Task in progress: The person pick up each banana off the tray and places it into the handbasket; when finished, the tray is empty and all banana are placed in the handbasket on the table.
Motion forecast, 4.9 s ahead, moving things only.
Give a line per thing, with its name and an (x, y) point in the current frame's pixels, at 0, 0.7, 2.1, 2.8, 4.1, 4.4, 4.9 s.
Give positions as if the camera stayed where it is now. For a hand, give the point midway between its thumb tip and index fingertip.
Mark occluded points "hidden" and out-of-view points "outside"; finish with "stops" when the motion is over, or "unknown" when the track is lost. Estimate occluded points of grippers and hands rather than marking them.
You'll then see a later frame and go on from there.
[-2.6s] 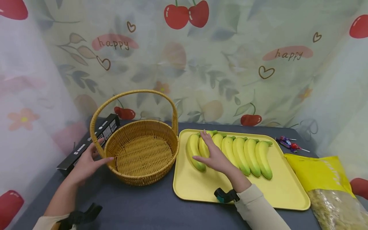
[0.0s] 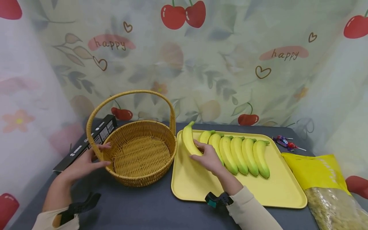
yellow banana: (189, 141) (174, 153) (128, 153) (118, 162) stops
right hand: (191, 146) (181, 156) (131, 153) (125, 162) (168, 147) (184, 142) (200, 136)

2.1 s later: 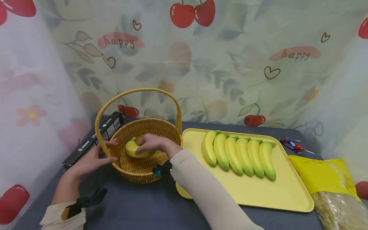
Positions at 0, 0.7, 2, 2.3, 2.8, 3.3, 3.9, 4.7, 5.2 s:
yellow banana: (134, 150) (124, 159) stops
yellow banana: (208, 148) (208, 148) (208, 148) (208, 148) (208, 148) (205, 146) (197, 145) stops
right hand: (137, 150) (131, 159) (174, 146) (190, 141) (205, 135) (200, 146) (198, 146) (198, 147) (200, 149)

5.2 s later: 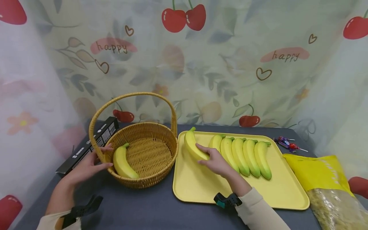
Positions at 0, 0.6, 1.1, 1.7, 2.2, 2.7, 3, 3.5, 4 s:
yellow banana: (191, 145) (186, 153) (164, 152) (141, 149) (134, 152) (133, 154) (132, 159) stops
right hand: (196, 151) (193, 160) (174, 157) (147, 149) (139, 151) (138, 152) (138, 156) (143, 158) (142, 158)

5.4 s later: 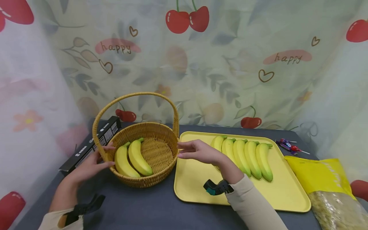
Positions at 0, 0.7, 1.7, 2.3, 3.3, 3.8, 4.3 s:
yellow banana: (217, 146) (217, 146) (204, 149) (202, 149) (196, 149) (181, 156) (158, 149)
right hand: (178, 148) (208, 140) (205, 150) (203, 151) (199, 154) (188, 160) (164, 152)

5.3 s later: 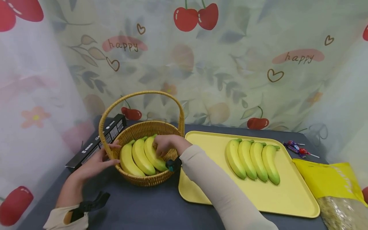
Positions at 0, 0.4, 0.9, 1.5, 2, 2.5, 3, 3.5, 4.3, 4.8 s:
yellow banana: (233, 158) (233, 158) (233, 158) (233, 158) (233, 158) (233, 158) (230, 158) (219, 154) (216, 152) (216, 148)
right hand: (159, 152) (159, 152) (156, 147) (177, 146) (213, 142) (224, 142) (224, 148) (218, 152) stops

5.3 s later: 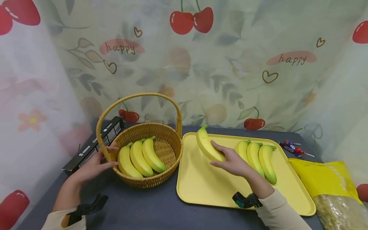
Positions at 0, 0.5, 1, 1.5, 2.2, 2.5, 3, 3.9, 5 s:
yellow banana: (206, 145) (188, 149) (156, 144) (134, 144) (121, 157) stops
right hand: (209, 150) (194, 154) (163, 147) (139, 146) (128, 157) (128, 154) (132, 150) (179, 156) (231, 147)

